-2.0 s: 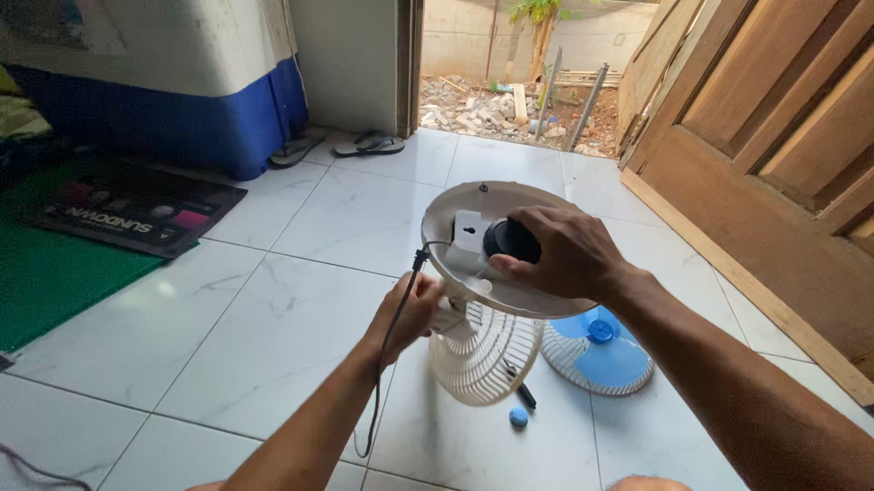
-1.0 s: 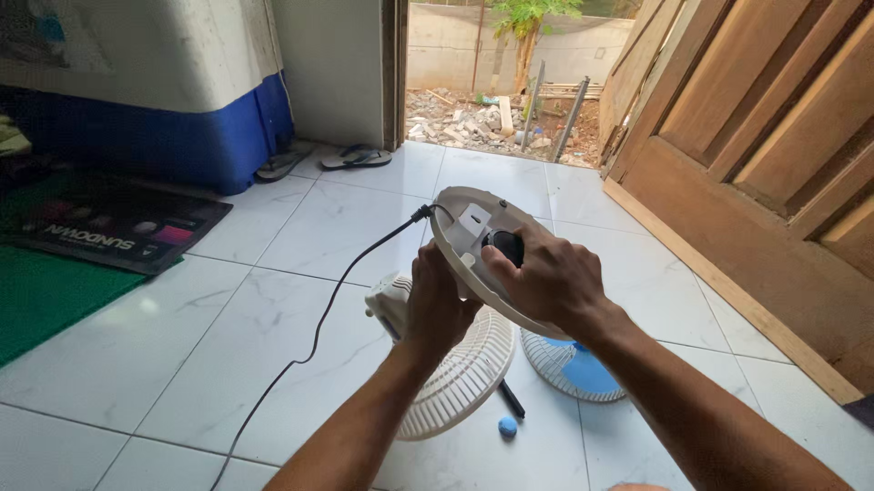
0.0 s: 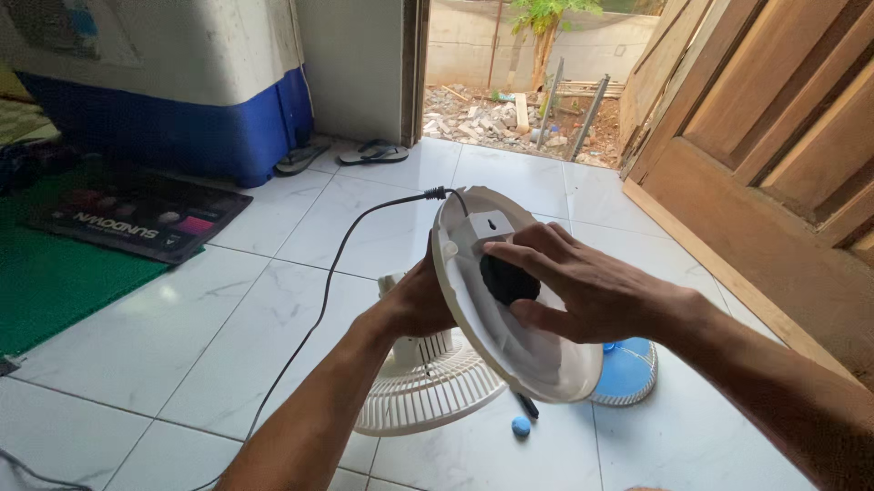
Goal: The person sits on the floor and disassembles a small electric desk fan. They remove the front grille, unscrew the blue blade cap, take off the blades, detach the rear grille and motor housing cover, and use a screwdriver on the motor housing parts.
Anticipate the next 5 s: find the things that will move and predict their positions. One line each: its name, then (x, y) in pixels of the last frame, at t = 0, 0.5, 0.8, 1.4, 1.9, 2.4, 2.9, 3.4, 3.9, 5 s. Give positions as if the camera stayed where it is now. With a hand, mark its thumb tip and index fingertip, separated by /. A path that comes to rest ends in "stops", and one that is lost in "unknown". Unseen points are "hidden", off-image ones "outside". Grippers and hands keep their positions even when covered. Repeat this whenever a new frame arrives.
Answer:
black plastic ring nut: (509, 276) (514, 271) (518, 272) (512, 277) (515, 283) (513, 285) (516, 284) (516, 286) (514, 292) (518, 293)
left hand: (481, 322)/(482, 259) (493, 313)/(473, 237) (492, 317)/(471, 239) (494, 317)/(465, 235) (492, 319)/(471, 247) (492, 320)/(465, 252) (489, 325)/(466, 256) (495, 320)/(470, 251) (489, 330)/(466, 264) (486, 323)/(463, 253)
right hand: (520, 318)/(492, 247) (514, 268)/(518, 258) (508, 298)/(509, 244) (522, 327)/(511, 234) (512, 294)/(548, 253) (505, 292)/(541, 271) (498, 304)/(516, 266) (511, 297)/(548, 267) (505, 313)/(529, 251) (507, 291)/(527, 228)

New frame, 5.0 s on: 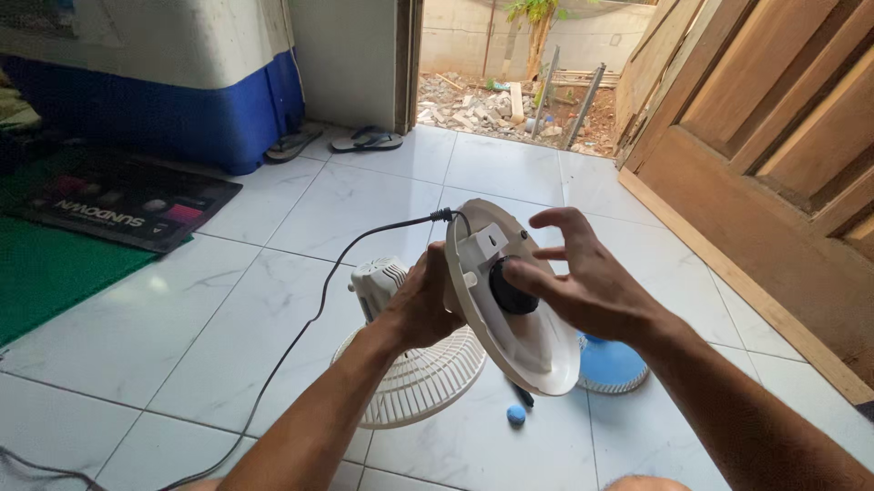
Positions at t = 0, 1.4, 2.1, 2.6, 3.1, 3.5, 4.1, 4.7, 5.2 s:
white oval fan base: (512, 297) (496, 274) (490, 281) (497, 287) (487, 301) (501, 309) (506, 320) (521, 270) (515, 265)
black plastic ring nut: (515, 285) (546, 319) (535, 332) (543, 342) (539, 348) (588, 313) (581, 324) (618, 317) hidden
left hand: (482, 315)/(459, 244) (482, 308)/(430, 222) (475, 309)/(422, 229) (471, 316)/(432, 234) (466, 317)/(449, 266) (478, 322)/(452, 255) (477, 330)/(456, 251) (478, 300)/(464, 231) (476, 296)/(466, 220)
right hand: (504, 283)/(525, 218) (510, 372)/(518, 304) (502, 364)/(516, 335) (512, 380)/(530, 369) (510, 400)/(529, 371) (552, 289)/(562, 272) (540, 272)/(532, 289) (581, 262)/(568, 260) (546, 340)/(556, 288)

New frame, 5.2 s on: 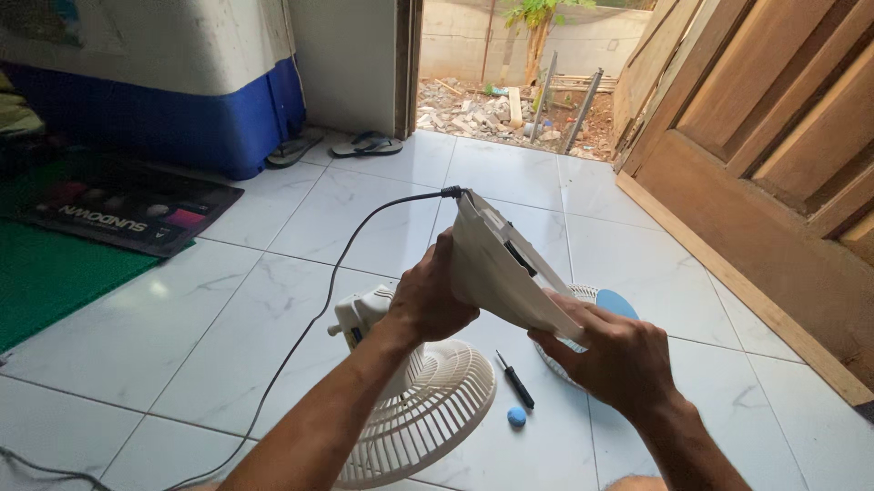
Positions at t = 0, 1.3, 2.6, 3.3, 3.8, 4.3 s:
white desk fan body with rear grille: (407, 360) (386, 336) (372, 336) (393, 318) (373, 300) (337, 314)
white oval fan base: (508, 270) hidden (546, 270) (502, 277) (465, 327) (467, 335)
black plastic ring nut: hidden hidden (645, 268) (556, 304) (498, 368) (504, 363)
left hand: (469, 301)/(458, 226) (439, 318)/(439, 247) (435, 357)/(489, 323) (462, 353)/(509, 339) (442, 329)/(493, 335) (417, 357)/(457, 357)
right hand: (539, 345)/(548, 293) (565, 350)/(563, 314) (598, 227)/(608, 216) (537, 255)/(548, 277) (497, 340)/(492, 345) (503, 335)/(487, 326)

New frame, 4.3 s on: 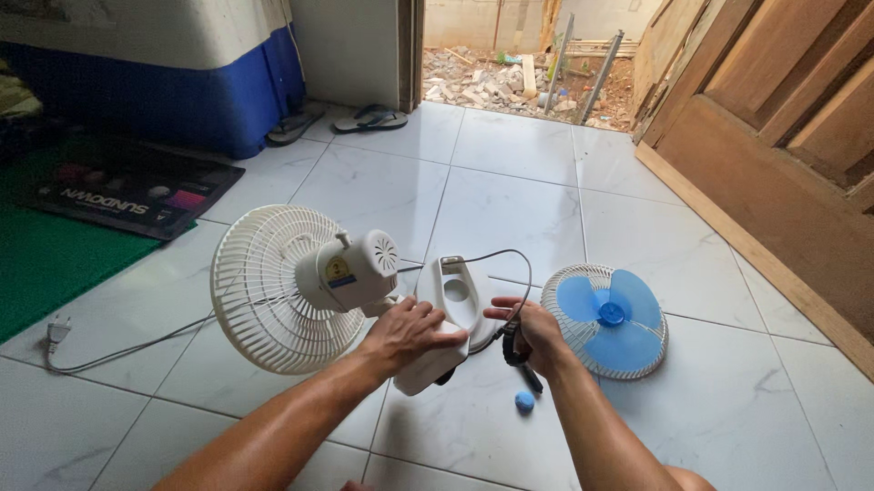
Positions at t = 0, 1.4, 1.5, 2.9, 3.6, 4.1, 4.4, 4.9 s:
white desk fan body with rear grille: (341, 293) (456, 331) (463, 336) (475, 301) (412, 282) (451, 293) (451, 290) (442, 285)
black plastic ring nut: (515, 344) (546, 352) (549, 351) (581, 343) (560, 376) (553, 378) (546, 379) (546, 379)
black-handled screwdriver: (531, 378) (531, 378) (531, 378) (531, 378) (531, 378) (535, 355) (549, 323) (453, 342)
left hand: (424, 337)/(465, 338) (353, 428)/(347, 415) (386, 319)/(354, 269) (402, 277)/(398, 241) (337, 277)/(324, 230) (382, 271)/(374, 225) (389, 274)/(376, 223) (377, 280)/(361, 230)
right hand: (514, 315)/(498, 305) (512, 322)/(507, 281) (519, 323)/(512, 275) (600, 280)/(566, 291) (559, 352)/(558, 347) (537, 353)/(549, 353) (589, 315)/(585, 312) (483, 308)/(493, 302)

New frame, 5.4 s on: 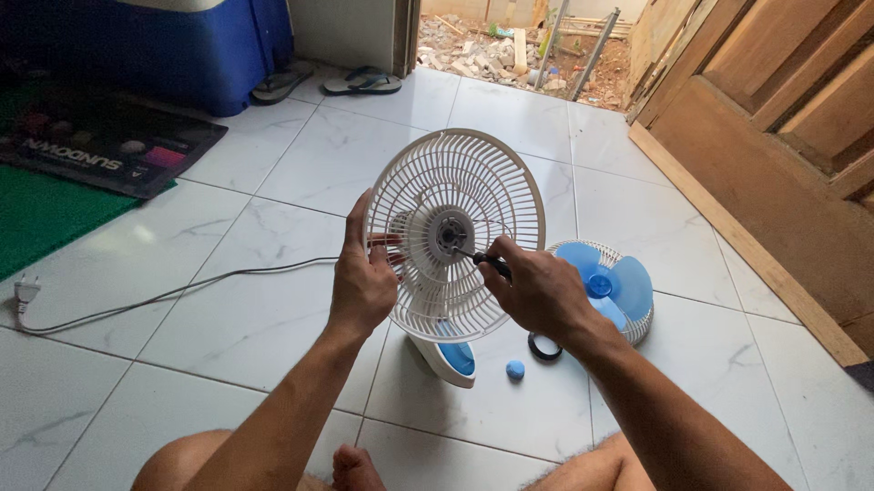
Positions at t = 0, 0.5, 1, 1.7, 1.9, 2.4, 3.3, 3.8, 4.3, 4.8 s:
black-handled screwdriver: (489, 261) (480, 265) (475, 260) (475, 259) (466, 256) (447, 251) (470, 255) (471, 255) (479, 254) (468, 241)
left hand: (381, 240)/(369, 190) (384, 242)/(372, 191) (385, 243)/(373, 192) (400, 248)/(386, 195) (396, 241)/(382, 190) (398, 247)/(385, 194) (397, 249)/(387, 194) (391, 247)/(380, 198) (394, 241)/(384, 191) (392, 236)/(382, 187)
right hand: (481, 271)/(491, 263) (485, 274)/(496, 264) (490, 255)/(497, 267) (493, 253)/(497, 287) (484, 259)/(497, 271) (491, 270)/(481, 257) (504, 259)/(514, 244) (488, 254)/(504, 272) (484, 247)/(490, 279) (483, 266)/(471, 258)

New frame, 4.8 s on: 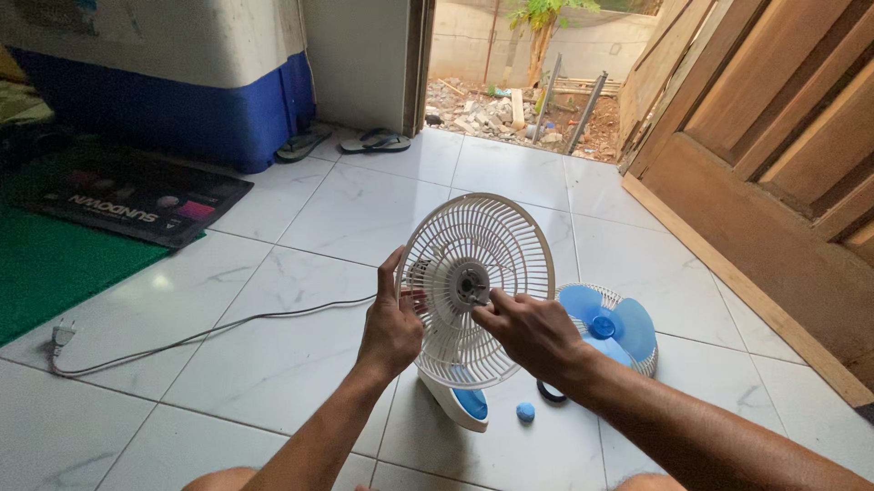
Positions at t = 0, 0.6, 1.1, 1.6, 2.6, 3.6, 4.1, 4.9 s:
white desk fan body with rear grille: (468, 300) (470, 302) (477, 308) (469, 300) (464, 301) (458, 297) (441, 297) (450, 298)
black-handled screwdriver: (486, 307) (496, 310) (501, 320) (487, 308) (495, 309) (513, 311) (543, 387) (541, 436)
left hand: (410, 293)/(401, 249) (413, 294)/(405, 252) (413, 298)/(408, 253) (402, 311)/(401, 248) (407, 321)/(397, 245) (394, 318)/(386, 242) (372, 319)/(361, 247) (381, 321)/(372, 250)
right hand: (494, 319)/(483, 312) (505, 301)/(515, 335) (501, 308)/(510, 336) (499, 324)/(490, 314) (490, 311)/(518, 313) (516, 328)/(498, 301) (546, 388)/(535, 374) (534, 468)/(551, 455)

